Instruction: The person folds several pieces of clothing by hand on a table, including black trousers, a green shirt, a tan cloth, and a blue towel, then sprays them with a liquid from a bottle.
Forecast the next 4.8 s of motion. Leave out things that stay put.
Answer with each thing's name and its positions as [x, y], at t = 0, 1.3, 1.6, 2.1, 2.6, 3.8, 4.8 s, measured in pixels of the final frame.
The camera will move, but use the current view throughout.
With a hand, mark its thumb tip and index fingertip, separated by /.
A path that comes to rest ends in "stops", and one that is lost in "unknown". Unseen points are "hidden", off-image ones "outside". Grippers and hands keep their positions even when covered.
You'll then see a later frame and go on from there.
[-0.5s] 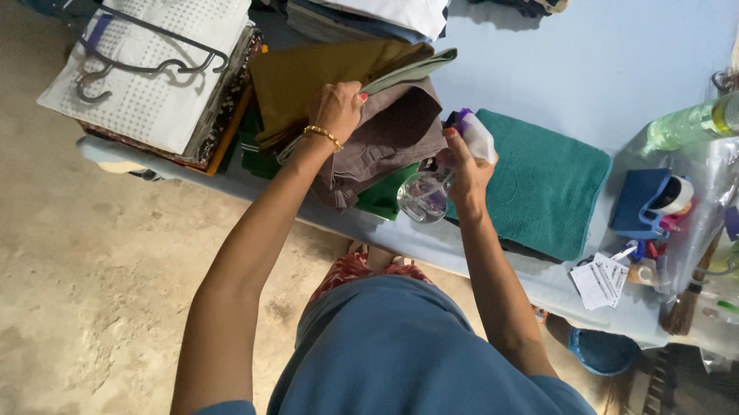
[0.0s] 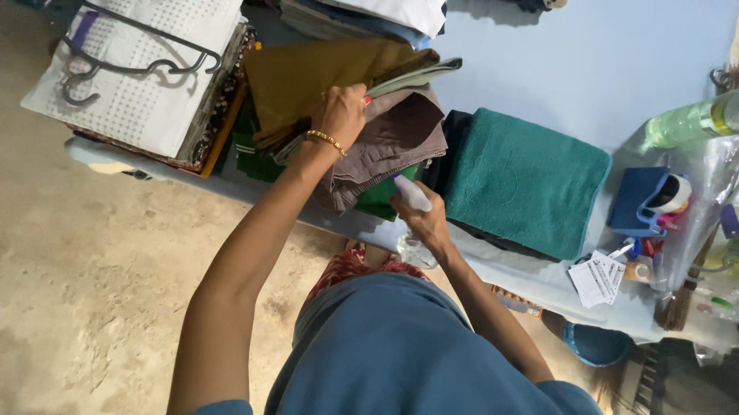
clear spray bottle with white and purple trigger: [416, 224] [430, 207] [442, 202] [456, 200] [455, 187] [458, 174] [538, 197]
folded tan-brown cloth: [320, 76] [341, 94] [339, 94] [342, 108] [319, 98] [325, 106] [348, 110]
folded grey-green garment: [404, 80] [413, 125] [405, 132] [348, 176] [390, 137] [374, 131] [395, 184]
folded mauve-brown garment: [388, 141] [407, 152] [397, 157] [377, 187] [354, 219] stops
left hand: [367, 97]/[361, 99] [388, 133]/[387, 123] [384, 147]/[380, 125] [409, 156]/[399, 130] [380, 77]/[365, 90] [405, 106]/[391, 111] [463, 192]/[472, 175]
right hand: [391, 201]/[397, 193] [411, 200]/[411, 176] [430, 182]/[431, 171] [448, 178]/[454, 161] [450, 158]/[451, 143] [453, 157]/[457, 133] [477, 199]/[490, 185]

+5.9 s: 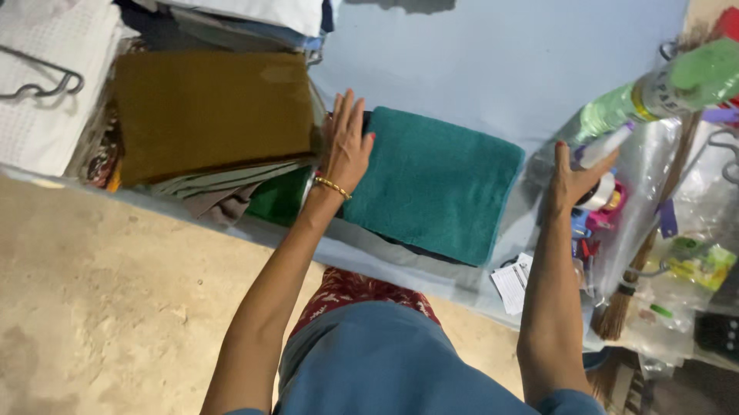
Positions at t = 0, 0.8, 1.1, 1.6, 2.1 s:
clear spray bottle with white and purple trigger: [574, 165] [585, 178] stops
folded tan-brown cloth: [215, 113] [223, 135] [222, 135] [241, 139] [238, 136]
left hand: [370, 135]/[360, 99] [206, 158]/[160, 157] [201, 168]/[191, 181] [208, 190]/[202, 179] [295, 237]/[302, 232]
right hand: [560, 145]/[616, 142] [335, 115]/[340, 113] [339, 98]/[334, 71] [366, 114]/[378, 116] [353, 123]/[365, 125]

